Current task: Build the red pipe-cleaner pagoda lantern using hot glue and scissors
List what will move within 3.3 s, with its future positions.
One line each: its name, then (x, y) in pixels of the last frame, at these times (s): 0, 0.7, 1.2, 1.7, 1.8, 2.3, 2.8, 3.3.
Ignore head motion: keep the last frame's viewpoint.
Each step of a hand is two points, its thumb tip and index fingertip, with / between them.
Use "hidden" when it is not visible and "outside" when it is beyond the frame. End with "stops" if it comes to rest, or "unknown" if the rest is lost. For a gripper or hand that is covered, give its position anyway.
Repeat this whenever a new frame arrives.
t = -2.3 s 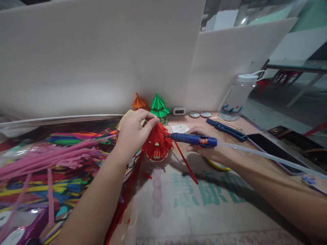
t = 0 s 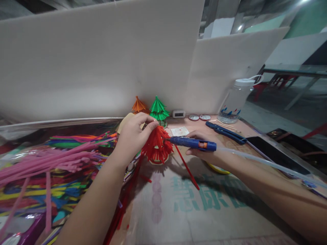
left hand: (156, 122)/(156, 125) (158, 123)/(157, 126) (160, 124)/(159, 127) (162, 125)/(161, 129) (162, 125)/(161, 129) (163, 126)/(162, 130) (155, 121)/(154, 126) (156, 122)/(155, 127)

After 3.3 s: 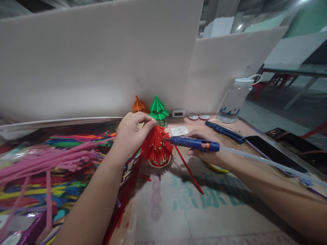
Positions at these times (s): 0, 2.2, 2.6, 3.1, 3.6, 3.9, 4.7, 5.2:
blue hot glue gun: (195, 144) (186, 124) stops
red pipe cleaner: (189, 169) (189, 169) (189, 169) (189, 174) (190, 151) (187, 159) (183, 170) (183, 172)
left hand: (155, 122)/(154, 126) (157, 123)/(158, 124) (158, 123)/(158, 125) (159, 123)/(158, 126) (159, 123)/(160, 124) (163, 126)/(162, 125) (162, 129)/(159, 122) (164, 138)/(163, 129)
right hand: (180, 154)/(182, 142) (195, 131)/(196, 127) (184, 163)/(187, 159) (178, 153)/(183, 155) (182, 138)/(180, 137) (173, 143)/(179, 149) (171, 157)/(177, 163) (172, 156)/(176, 163)

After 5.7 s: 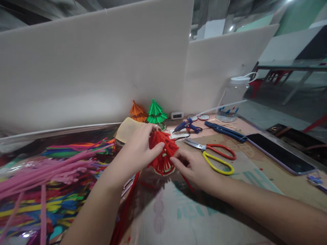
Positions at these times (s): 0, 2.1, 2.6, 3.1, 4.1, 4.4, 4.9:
red pipe-cleaner pagoda lantern: (163, 152) (162, 152) (166, 146) (159, 153) (169, 154) (170, 154) (174, 158)
scissors with red and yellow handles: (208, 150) (207, 152) (209, 151) (211, 156) (220, 172) (221, 175) (220, 181)
red pipe cleaner: (185, 177) (178, 172) (182, 163) (154, 179) (164, 180) (164, 183) (170, 190)
left hand: (162, 142)/(161, 133) (165, 172)/(163, 155) (162, 164)/(160, 151) (158, 172)/(162, 161) (162, 166)/(164, 152) (162, 166)/(165, 156) (164, 170)/(164, 161)
right hand: (171, 159)/(173, 165) (209, 155)/(199, 145) (210, 155)/(204, 146) unknown

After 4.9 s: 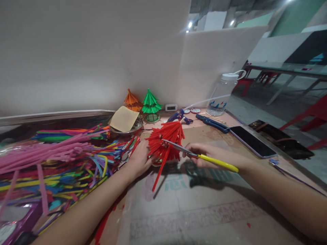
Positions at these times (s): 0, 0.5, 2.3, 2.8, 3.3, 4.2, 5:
red pipe-cleaner pagoda lantern: (166, 143) (166, 143) (156, 139) stops
scissors with red and yellow handles: (200, 157) (200, 157) hidden (189, 141) (192, 142) stops
red pipe cleaner: (160, 169) (160, 169) (154, 199) (154, 199) (170, 182) (150, 182) (145, 184)
left hand: (156, 154)/(156, 146) (158, 154)/(158, 145) (161, 156)/(158, 142) (140, 166)/(141, 166) (149, 171)/(153, 172) (132, 166)/(139, 165) (132, 155)/(136, 156)

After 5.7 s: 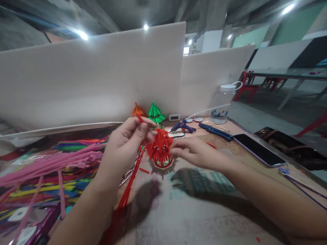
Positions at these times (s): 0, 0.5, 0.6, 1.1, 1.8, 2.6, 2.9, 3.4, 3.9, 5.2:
blue hot glue gun: (180, 126) (180, 126) (179, 125) (183, 120) (190, 138) (188, 144) stops
red pipe cleaner: (141, 120) (133, 121) (134, 121) (135, 118) (151, 126) stops
left hand: (148, 124)/(154, 129) (148, 123)/(146, 122) (149, 123)/(147, 121) (144, 122)/(144, 119) (159, 127)/(160, 127) (159, 127)/(158, 131) stops
right hand: (170, 149)/(174, 156) (187, 129)/(189, 122) (183, 130)/(185, 125) (183, 125)/(185, 124) (186, 148)/(189, 149) (182, 155)/(184, 147) (181, 157)/(184, 147) (180, 158)/(185, 149) (180, 157)/(184, 149) (182, 156)/(186, 146)

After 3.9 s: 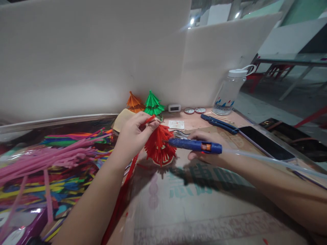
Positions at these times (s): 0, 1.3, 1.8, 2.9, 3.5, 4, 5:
blue hot glue gun: (196, 145) (196, 144) (196, 144) (194, 145) (193, 146) (193, 146) (200, 119)
right hand: (183, 156)/(187, 145) (184, 155)/(189, 142) (184, 155)/(187, 140) (182, 154)/(186, 141) (183, 156)/(186, 143) (181, 155)/(186, 142) (193, 124)/(196, 122)

